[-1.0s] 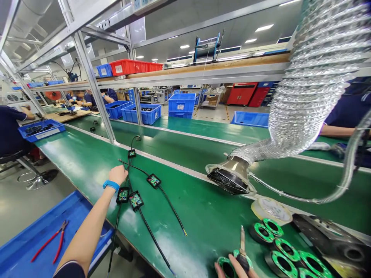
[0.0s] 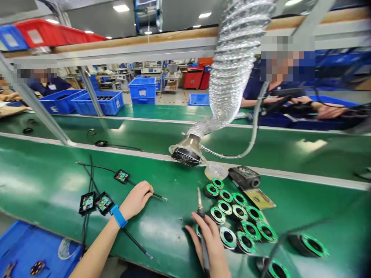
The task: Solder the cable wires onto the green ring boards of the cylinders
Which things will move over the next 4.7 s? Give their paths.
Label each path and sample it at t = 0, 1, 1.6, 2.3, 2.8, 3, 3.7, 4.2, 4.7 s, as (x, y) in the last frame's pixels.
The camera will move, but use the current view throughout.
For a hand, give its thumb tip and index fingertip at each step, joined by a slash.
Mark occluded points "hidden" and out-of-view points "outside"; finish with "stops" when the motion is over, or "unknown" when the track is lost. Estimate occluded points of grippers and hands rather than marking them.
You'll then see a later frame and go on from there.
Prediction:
soldering iron: (203, 236) hidden (178, 203) (192, 212) (209, 218) (209, 216) (213, 214) (212, 211) (211, 209)
black circuit box with cables: (122, 177) (118, 184) (122, 180) (127, 179) (129, 180) (129, 179) (132, 179) stops
cylinder with green ring board: (199, 230) hidden (170, 198) stops
left hand: (153, 192)/(154, 194) (163, 191)/(164, 193) (163, 189)/(160, 190) (170, 195)/(168, 199) stops

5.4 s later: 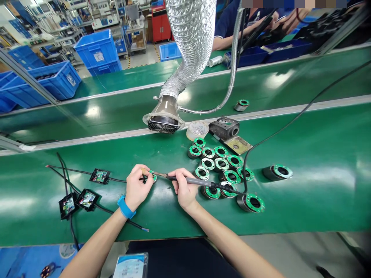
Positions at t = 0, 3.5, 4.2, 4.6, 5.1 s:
soldering iron: (188, 181) (205, 218) (210, 215) (202, 169) (183, 179)
black circuit box with cables: (100, 177) (49, 133) (37, 144) stops
black circuit box with cables: (88, 200) (88, 200) (90, 195) (102, 196) (103, 204)
cylinder with green ring board: (152, 177) (69, 129) stops
cylinder with green ring board: (211, 191) (187, 211) (197, 199) (197, 205) (197, 205)
cylinder with green ring board: (194, 152) (194, 152) (194, 152) (192, 151) (178, 165)
left hand: (150, 175)/(150, 179) (71, 121)/(68, 123) (135, 195)/(136, 193) (148, 185)/(150, 178) (147, 185)/(150, 183)
right hand: (177, 170)/(170, 177) (189, 216)/(184, 207) (199, 205)/(193, 196) (195, 160)/(189, 152) (176, 173)/(170, 164)

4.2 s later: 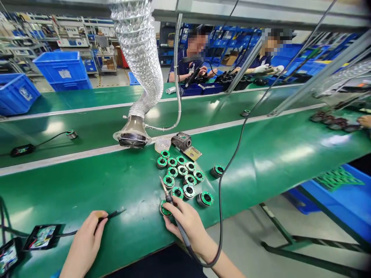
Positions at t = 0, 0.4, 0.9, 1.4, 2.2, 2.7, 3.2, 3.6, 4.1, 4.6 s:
soldering iron: (178, 222) (168, 180) (154, 192) (142, 208) (139, 221) (144, 224) (168, 237) (166, 239) (165, 235) (167, 232)
black circuit box with cables: (43, 237) (61, 235) (55, 252) (45, 258) (47, 241) (51, 240) stops
cylinder with green ring board: (162, 162) (161, 164) (151, 179) (144, 197) (131, 211) (129, 218) stops
left hand: (106, 221)/(107, 218) (121, 205)/(123, 197) (119, 205)/(122, 202) (116, 213)/(120, 213) (118, 212)/(119, 215) (124, 216)/(125, 221) stops
right hand: (169, 214)/(163, 206) (162, 172)/(157, 166) (147, 188)/(142, 180) (132, 214)/(131, 201) (123, 220)/(123, 205) (126, 227)/(127, 210) (155, 228)/(149, 231) (153, 229)/(147, 233) (153, 226)/(146, 229) (153, 223)/(147, 227)

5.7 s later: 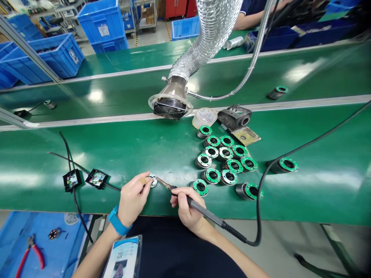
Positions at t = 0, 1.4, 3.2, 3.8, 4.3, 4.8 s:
soldering iron: (192, 203) (196, 204) hidden hidden (251, 185) (173, 190)
black circuit box with cables: (97, 179) (98, 179) (91, 131) (77, 129) stops
black circuit box with cables: (72, 181) (72, 181) (72, 181) (65, 193) (87, 161) (92, 165)
cylinder with green ring board: (152, 181) (155, 181) (109, 100) (88, 101) stops
cylinder with green ring board: (278, 93) (278, 93) hidden hidden (198, 177) (159, 187)
left hand: (150, 181)/(152, 182) (151, 180)/(152, 183) (128, 103)/(123, 97) (61, 215)/(80, 192) (115, 170)/(117, 159) (145, 168)/(147, 169)

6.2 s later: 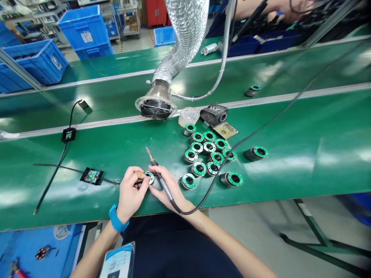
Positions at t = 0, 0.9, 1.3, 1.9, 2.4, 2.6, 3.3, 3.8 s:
soldering iron: (165, 186) (169, 191) (185, 200) stops
right hand: (150, 185)/(148, 169) (152, 181)/(155, 180) (169, 187)/(165, 184) (172, 191)/(166, 192) (175, 192)/(169, 192) (175, 192)/(169, 191) (174, 191)/(168, 190) (171, 190)/(166, 190)

